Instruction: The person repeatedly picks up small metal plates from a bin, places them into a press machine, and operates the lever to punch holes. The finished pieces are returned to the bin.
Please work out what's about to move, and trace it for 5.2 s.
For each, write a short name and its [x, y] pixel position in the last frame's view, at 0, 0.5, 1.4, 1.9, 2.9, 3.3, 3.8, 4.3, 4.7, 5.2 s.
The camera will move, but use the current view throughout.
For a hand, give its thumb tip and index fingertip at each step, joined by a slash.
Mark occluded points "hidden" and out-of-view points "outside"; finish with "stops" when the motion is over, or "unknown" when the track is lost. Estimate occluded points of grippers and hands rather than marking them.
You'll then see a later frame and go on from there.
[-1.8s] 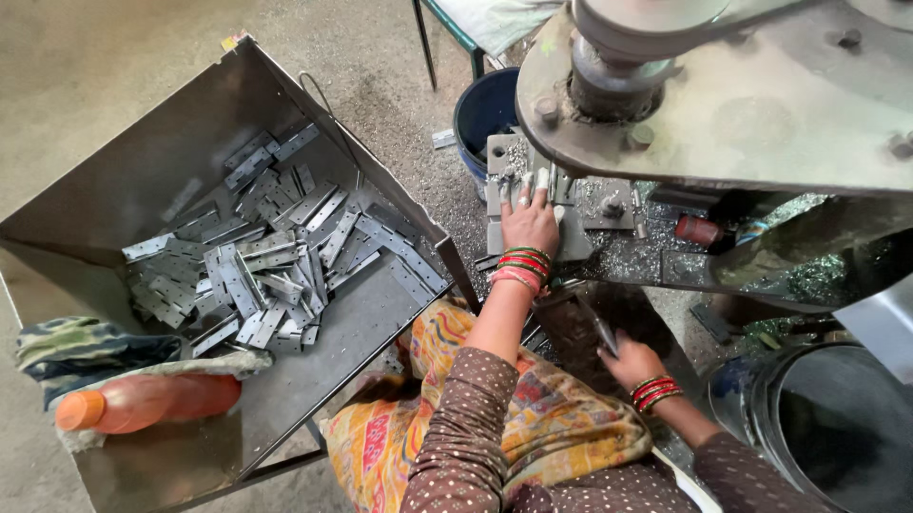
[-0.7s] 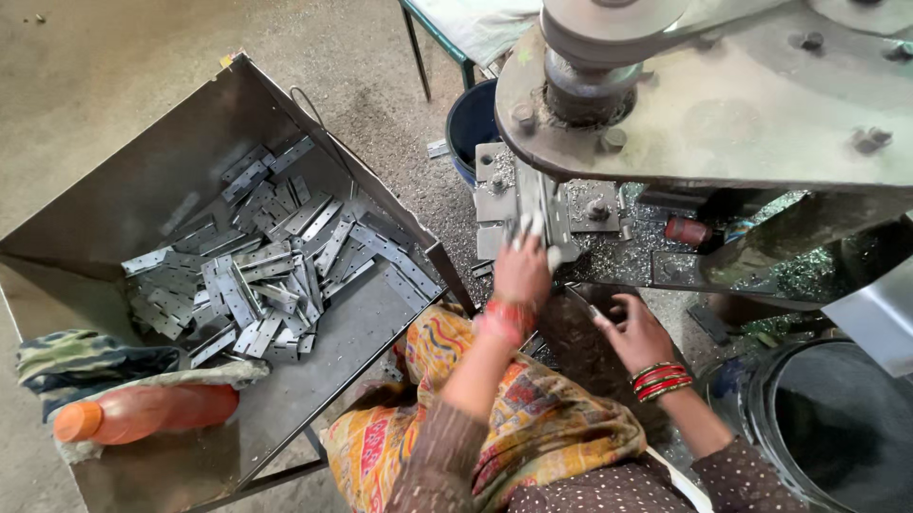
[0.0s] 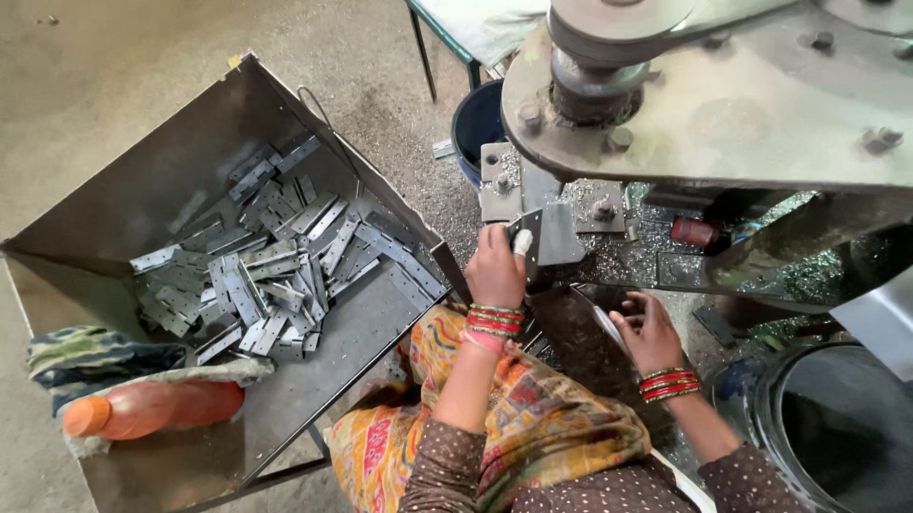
metal press lever: [606, 323] [606, 323] [601, 338] [601, 338] [606, 328] [604, 339] [600, 336] [608, 324] [606, 332] [666, 312]
steel hinge plate: [525, 242] [537, 236] [547, 215] [550, 218] [543, 203] [542, 193] [547, 187] [543, 175] [540, 166] [540, 166]
left hand: [517, 247]/[501, 228] [550, 266]/[520, 238] [565, 245]/[546, 231] [567, 246]/[543, 228] [550, 248]/[545, 239] [552, 230]/[547, 226] [554, 232]/[548, 231] [544, 226]/[543, 222] [552, 234]/[546, 218] [387, 280]/[348, 274]
right hand: [612, 316]/[632, 297] [617, 318]/[631, 302] [585, 345]/[604, 334] [586, 343]/[607, 329] [593, 348]/[616, 330] [586, 348]/[605, 338] [589, 341]/[608, 325] [595, 343]/[619, 330] [591, 343]/[605, 319] [652, 329]/[674, 314]

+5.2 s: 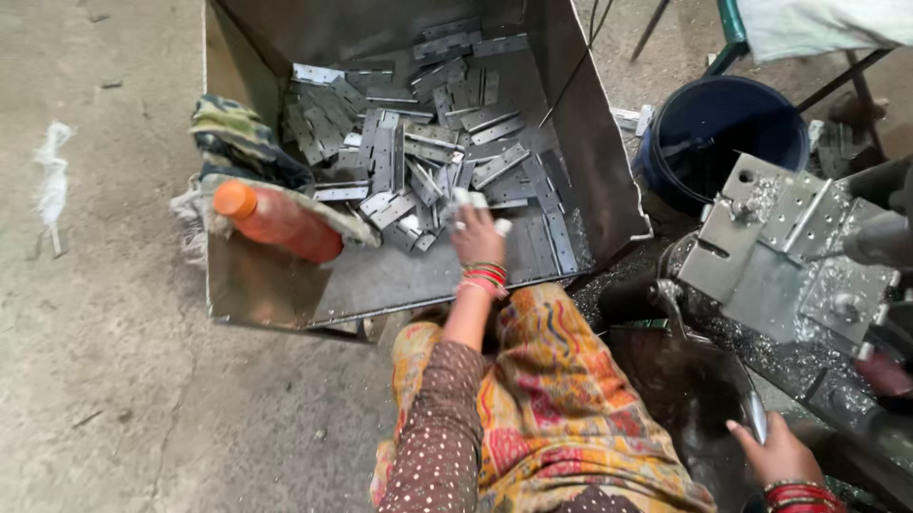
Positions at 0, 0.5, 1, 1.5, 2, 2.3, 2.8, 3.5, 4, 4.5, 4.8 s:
metal press lever: [755, 413] [756, 416] [712, 387] [696, 383] [701, 381] [700, 385] [690, 395] [691, 396] [678, 395] [676, 398] [687, 393]
steel hinge plate: hidden [435, 203] [616, 217] [677, 254] [721, 278] [726, 267] [729, 265] [735, 247] [734, 240] [743, 222] [749, 214]
left hand: [506, 219]/[475, 193] [452, 207]/[449, 201] [577, 260]/[581, 235] [645, 296]/[653, 254] [701, 326]/[698, 291] [724, 307]/[709, 273] [706, 306]/[705, 279] [702, 289]/[703, 272] [703, 279]/[703, 268] [716, 253]/[714, 244] [717, 251]/[713, 244]
right hand: [729, 420]/[758, 419] [733, 422]/[763, 427] [694, 399]/[721, 402] [677, 394]/[707, 398] [677, 394]/[712, 400] [677, 395]/[709, 401] [670, 398]/[702, 394] [667, 399]/[698, 399] [659, 395]/[687, 393] [660, 397]/[686, 397] [668, 398]/[698, 394]

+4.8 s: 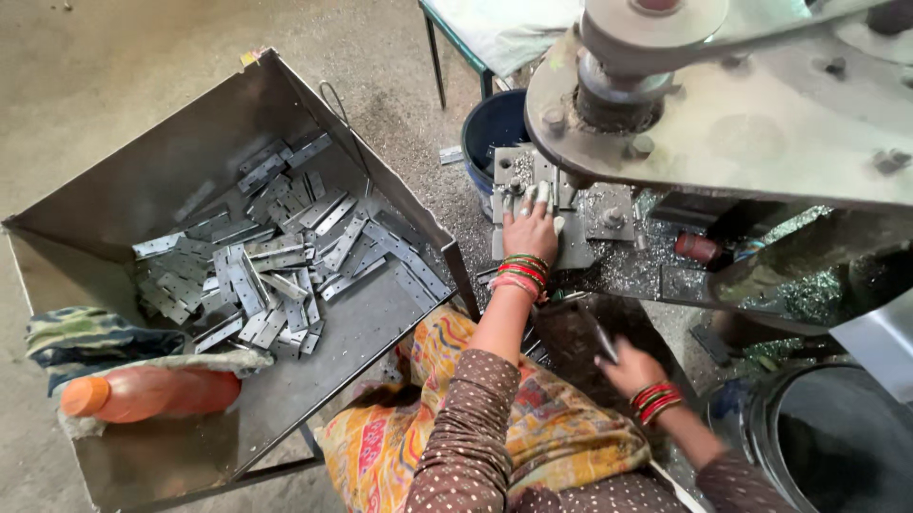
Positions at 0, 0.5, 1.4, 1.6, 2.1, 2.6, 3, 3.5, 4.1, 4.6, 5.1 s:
metal press lever: [603, 341] [605, 345] [604, 319] [604, 320] [603, 320] [606, 323] [604, 345] [609, 333] [607, 328] [599, 348] [603, 352]
steel hinge plate: [553, 182] [551, 195] [558, 243] [561, 251] [530, 239] [559, 244] [557, 225] [555, 218] [554, 212] [554, 209] [557, 199]
left hand: [549, 220]/[547, 216] [548, 246]/[543, 233] [560, 283]/[553, 264] [560, 275]/[556, 258] [552, 263]/[551, 245] [571, 280]/[550, 250] [564, 262]/[549, 237] [556, 251]/[547, 232] [557, 244]/[548, 234] [555, 255]/[547, 244] [585, 321]/[578, 289]

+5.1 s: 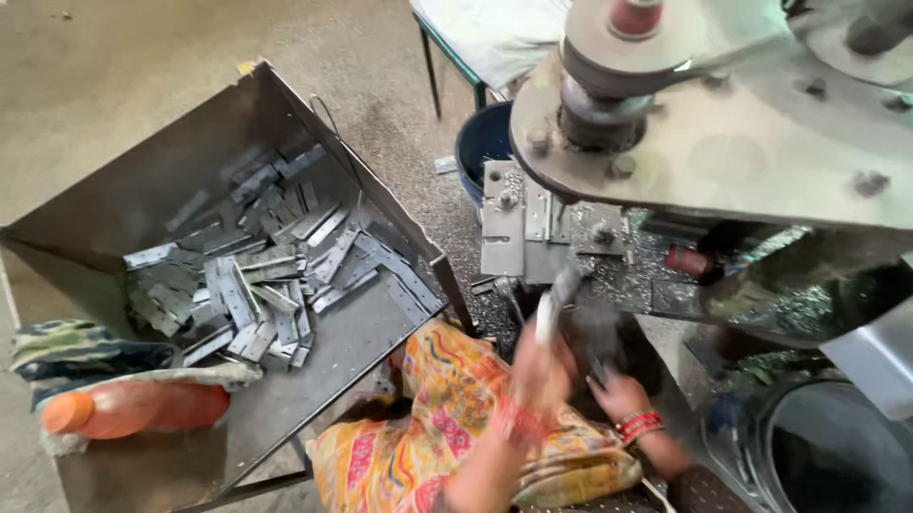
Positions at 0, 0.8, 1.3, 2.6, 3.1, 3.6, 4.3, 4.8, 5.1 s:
metal press lever: [596, 365] [598, 350] [596, 354] [609, 361] [659, 326] [665, 327] [633, 333] [603, 338] [599, 340]
steel hinge plate: [548, 214] [548, 214] [546, 200] [542, 192] stops
steel hinge plate: hidden hidden hidden hidden [318, 300] [328, 301] [340, 336] [364, 332] [518, 282]
left hand: [576, 335]/[569, 303] [565, 298]/[549, 267] [544, 243]/[536, 242] [531, 276]/[519, 254] [344, 318]/[316, 314] [337, 327]/[323, 319] [333, 331]/[331, 323] [362, 347]/[368, 325] [518, 316]/[524, 300]
right hand: [580, 372]/[593, 358] [585, 368]/[609, 359] [586, 368]/[608, 364] [597, 371]/[618, 366] [650, 350]/[673, 341] [653, 349]/[676, 345] [625, 354]/[648, 347] [597, 359]/[619, 353] [591, 359]/[614, 354]

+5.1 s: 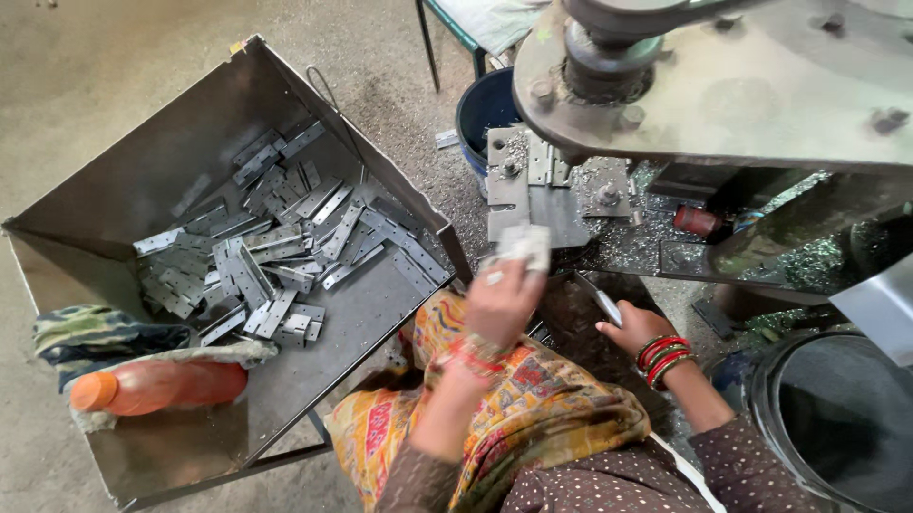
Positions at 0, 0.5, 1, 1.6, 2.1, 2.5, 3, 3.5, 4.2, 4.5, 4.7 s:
metal press lever: [608, 306] [605, 310] [604, 331] [604, 321] [608, 307] [603, 326] [603, 328] [602, 330] [609, 311] stops
steel hinge plate: [525, 249] [553, 209] [553, 209] [551, 187] [550, 189] [551, 189] [554, 179] [550, 168] [560, 237] [573, 245] [546, 211]
left hand: [526, 284]/[531, 268] [564, 254]/[560, 221] [553, 250]/[546, 236] [553, 225]/[544, 213] [559, 225]/[549, 221] [560, 237]/[548, 227] [554, 225]/[549, 216] [550, 204]/[545, 199] [563, 283]/[554, 256] [563, 258]/[560, 249] [560, 231]/[555, 229]

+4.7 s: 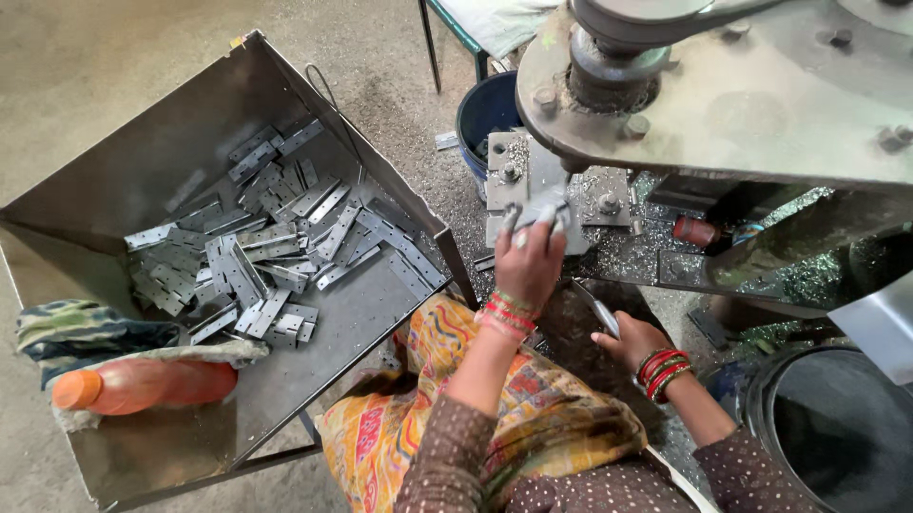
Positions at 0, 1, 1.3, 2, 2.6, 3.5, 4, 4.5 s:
metal press lever: [603, 315] [606, 324] [606, 326] [602, 330] [605, 327] [603, 334] [657, 293] [676, 296]
steel hinge plate: [545, 217] [552, 213] [554, 211] [551, 194] [553, 181] [546, 162] stops
left hand: [559, 238]/[554, 235] [556, 247]/[546, 229] [555, 245]/[544, 226] [550, 232]/[545, 221] [553, 220]/[549, 209] [553, 231]/[552, 225] [369, 266]/[345, 257] [276, 276]/[255, 270]
right hand: [594, 336]/[618, 333] [593, 340]/[617, 336] [590, 341]/[615, 340] [590, 341]/[612, 334] [591, 340]/[613, 333] [586, 338]/[597, 320] [633, 306]/[662, 298] [647, 304]/[673, 298]

